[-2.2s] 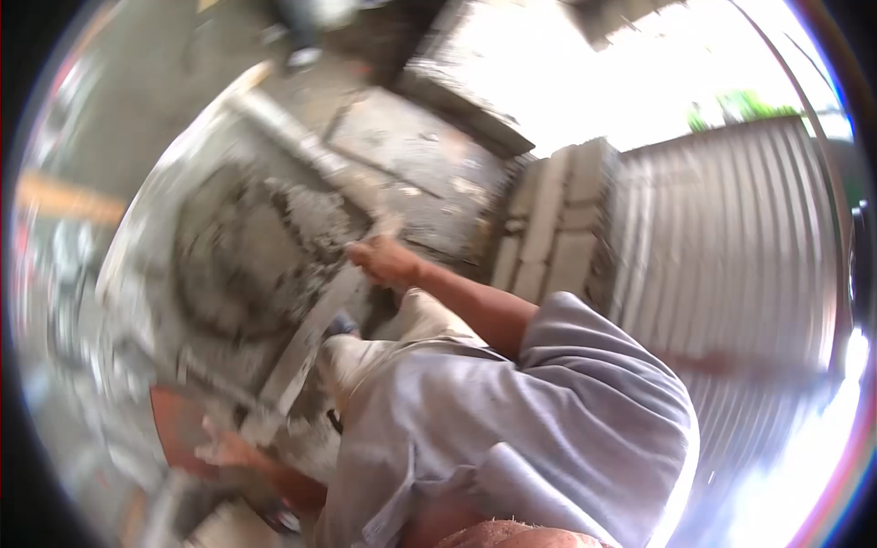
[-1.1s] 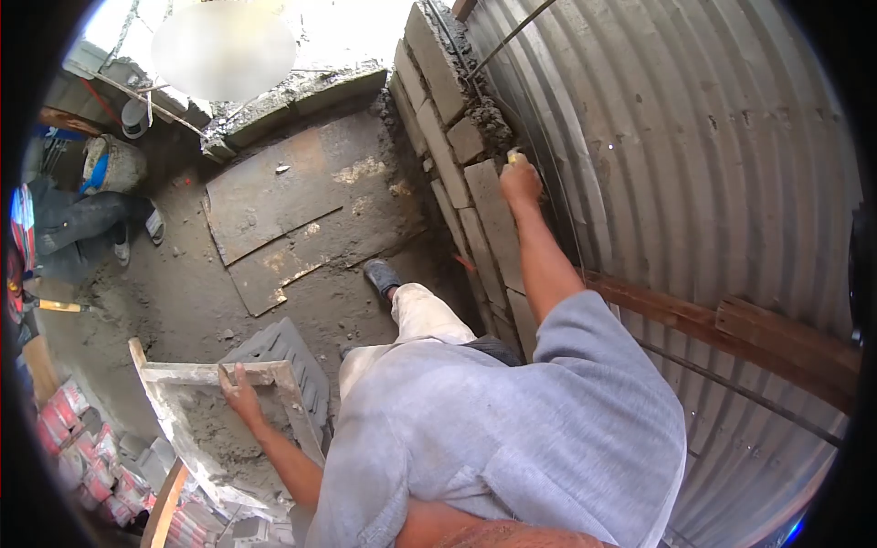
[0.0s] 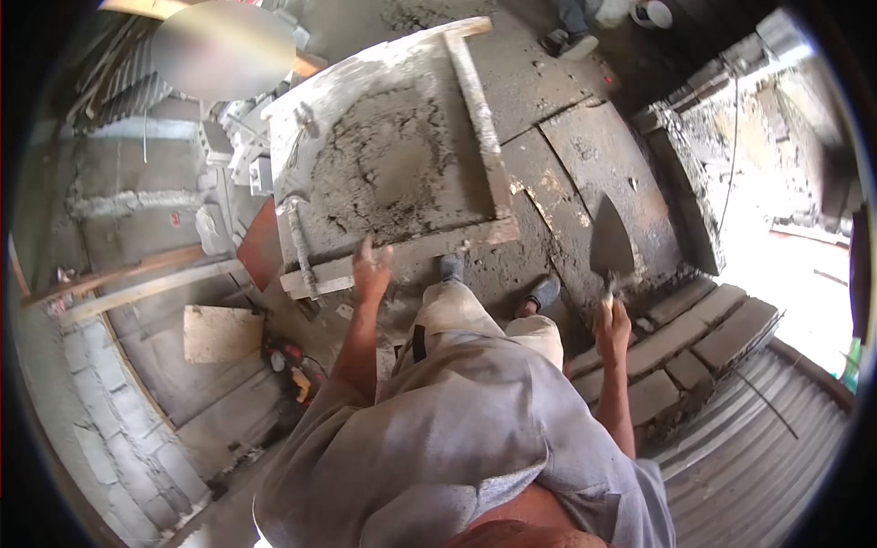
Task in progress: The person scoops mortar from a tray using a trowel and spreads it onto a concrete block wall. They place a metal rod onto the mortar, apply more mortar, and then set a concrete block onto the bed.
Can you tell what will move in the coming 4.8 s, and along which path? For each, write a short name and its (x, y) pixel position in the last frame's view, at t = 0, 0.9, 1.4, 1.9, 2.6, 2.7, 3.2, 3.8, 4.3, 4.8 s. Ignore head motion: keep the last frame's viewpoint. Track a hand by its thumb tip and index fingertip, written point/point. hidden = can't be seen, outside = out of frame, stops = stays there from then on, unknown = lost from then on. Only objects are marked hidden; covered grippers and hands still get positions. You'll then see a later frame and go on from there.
pointed masonry trowel with yellow handle: (611, 255) (375, 159) (408, 161) (386, 150) (360, 182) (371, 180) (563, 243) (713, 419) (728, 400) (722, 399)
left hand: (391, 245)/(369, 232) (289, 257)/(273, 274) (291, 260)/(273, 272) (293, 260)/(272, 271) (280, 266)/(266, 272) (267, 261)/(253, 272) (299, 171)/(281, 172) (527, 210)/(502, 187) (533, 207)/(507, 181) (552, 222)/(535, 200)
right hand: (602, 300)/(601, 311) (397, 185)/(401, 181) (431, 169)/(444, 169) (406, 168)/(411, 160) (368, 197)/(377, 200) (373, 201)/(384, 200) (553, 284)/(558, 290) (702, 420)/(695, 427) (716, 407)/(718, 409) (710, 406)/(715, 409)

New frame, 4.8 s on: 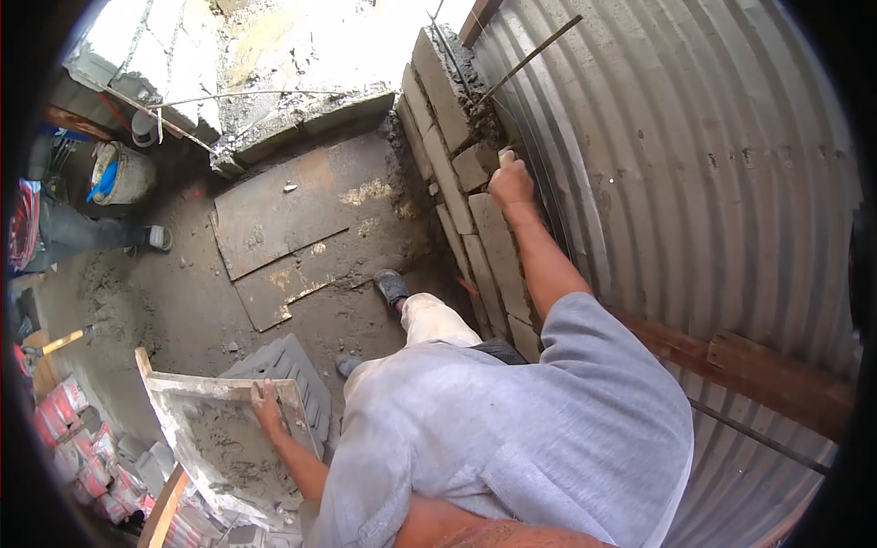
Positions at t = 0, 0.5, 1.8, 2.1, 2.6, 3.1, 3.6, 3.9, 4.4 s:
pointed masonry trowel with yellow handle: (497, 142) (509, 135) (233, 474) (266, 496) (261, 471) (232, 448) (235, 470) (221, 449) (255, 480)
left hand: (266, 378)/(255, 377) (274, 391)/(265, 388) (325, 526)/(342, 534) stops
right hand: (502, 164)/(509, 153) (516, 164)/(523, 156) (235, 468)/(236, 462) (261, 480)/(258, 476) (268, 466)/(265, 455) (237, 440)/(231, 427) (235, 465)/(233, 457) (231, 445)/(229, 439) (258, 478)/(265, 471)

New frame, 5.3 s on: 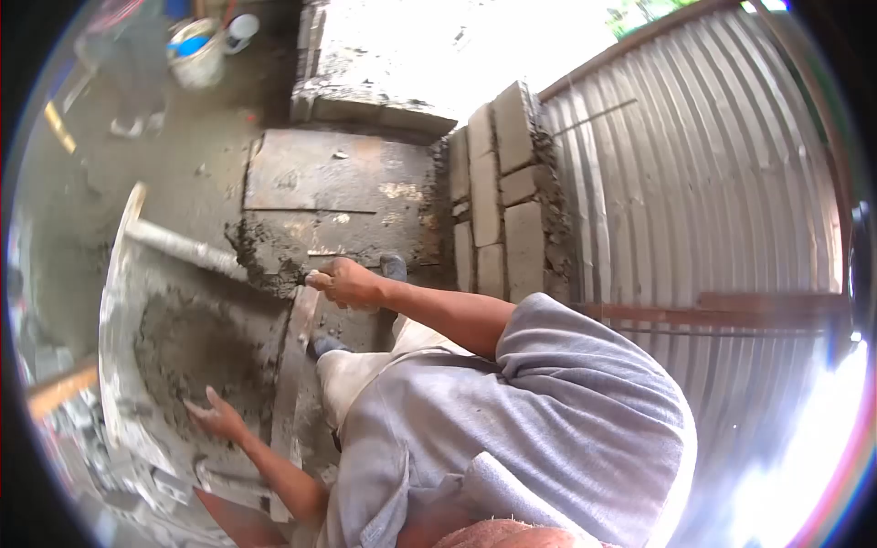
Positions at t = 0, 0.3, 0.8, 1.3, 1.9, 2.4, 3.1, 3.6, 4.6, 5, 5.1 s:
pointed masonry trowel with yellow handle: (281, 264) (449, 177) (580, 166) (579, 124) (564, 132) (559, 140) (402, 172) (133, 364) (242, 393) (244, 425) (239, 422)
left hand: (209, 383)/(185, 395) (228, 343)/(196, 357) (297, 243)/(269, 242) (279, 280)/(249, 280) (313, 233)/(285, 234) unknown
right hand: (315, 278)/(330, 291) (463, 202)/(466, 217) (579, 174)/(573, 180) (578, 133)/(575, 141) (566, 142)/(568, 140) (561, 150)/(565, 145) (436, 210)/(431, 204) (153, 342)/(153, 334) (253, 384)/(255, 371) (259, 420)/(258, 413) (257, 417)/(257, 416)

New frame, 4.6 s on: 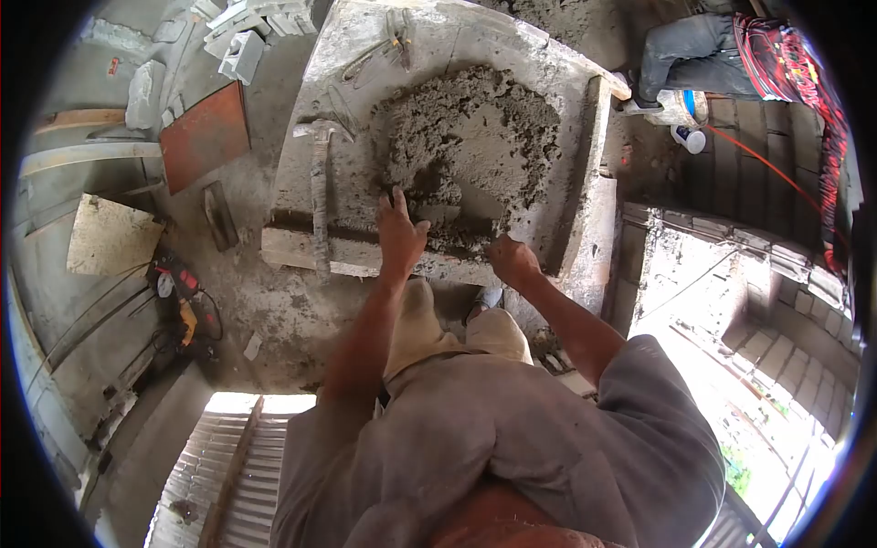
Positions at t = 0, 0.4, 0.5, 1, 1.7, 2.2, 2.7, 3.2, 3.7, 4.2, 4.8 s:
pointed masonry trowel with yellow handle: (469, 222) (437, 227) (457, 231) (621, 283) (674, 418) (671, 422) (668, 419) (676, 417) (649, 422) (639, 398) (661, 325)
left hand: (422, 219)/(395, 185) (428, 208)/(410, 185) (432, 188)/(399, 165) (470, 187)/(444, 160) (684, 372)/(688, 362) (684, 414)/(682, 403) (669, 409)/(676, 396) (668, 407)/(674, 400) (662, 307)/(668, 302) (650, 326)/(653, 310) (592, 335)/(594, 323)
right hand: (491, 245)/(499, 244) (453, 252)/(456, 247) (473, 261)/(467, 256) (614, 318)/(606, 313) (666, 421)/(661, 421) (667, 424)/(662, 423) (663, 421)/(662, 426) (672, 418)/(668, 421) (646, 427)/(641, 427) (628, 412)/(624, 409) (654, 359)/(653, 353)

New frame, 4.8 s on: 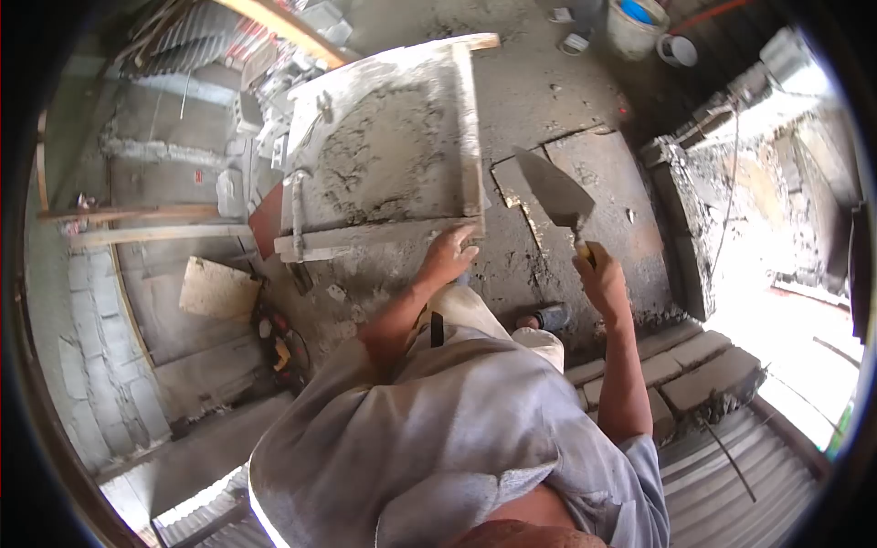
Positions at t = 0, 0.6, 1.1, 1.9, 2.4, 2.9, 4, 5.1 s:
pointed masonry trowel with yellow handle: (559, 199) (440, 106) (413, 143) (722, 389) (744, 398) (723, 398) (425, 183) (409, 177)
left hand: (475, 245)/(473, 231) (317, 293)/(317, 289) (318, 275)/(320, 269) (529, 225)/(532, 213) (530, 226)/(529, 211) (551, 246)/(551, 232) (383, 247)/(390, 231) (287, 319)/(290, 312)
right hand: (581, 253)/(585, 248) (424, 120)/(433, 121) (394, 156)/(397, 167) (710, 394)/(704, 390) (735, 405)/(736, 408) (717, 402)/(715, 404) (439, 207)/(449, 199) (423, 361)/(425, 365)

